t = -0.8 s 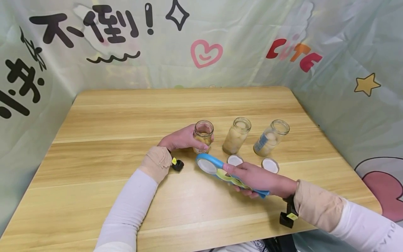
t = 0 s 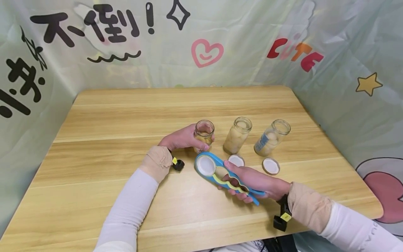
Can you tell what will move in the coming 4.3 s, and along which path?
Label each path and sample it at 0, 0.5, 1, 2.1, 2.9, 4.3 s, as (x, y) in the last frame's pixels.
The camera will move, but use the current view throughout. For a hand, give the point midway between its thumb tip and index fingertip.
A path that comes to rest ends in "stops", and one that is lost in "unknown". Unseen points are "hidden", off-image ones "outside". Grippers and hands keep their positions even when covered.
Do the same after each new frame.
blue and yellow jar opener: (227, 178) (225, 179) (225, 180) (223, 182) (221, 182) (217, 185)
right hand: (227, 176) (225, 175) (222, 182) stops

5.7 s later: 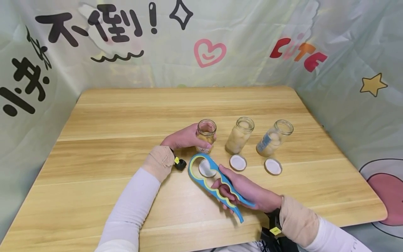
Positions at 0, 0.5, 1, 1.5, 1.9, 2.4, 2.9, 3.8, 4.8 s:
blue and yellow jar opener: (219, 184) (221, 191) (234, 190) (251, 187) (265, 181) (280, 176) (296, 171) (308, 168) (313, 166)
right hand: (219, 178) (221, 190) (233, 186) (250, 183) (265, 178) (282, 177) (299, 168) (315, 169) (315, 164)

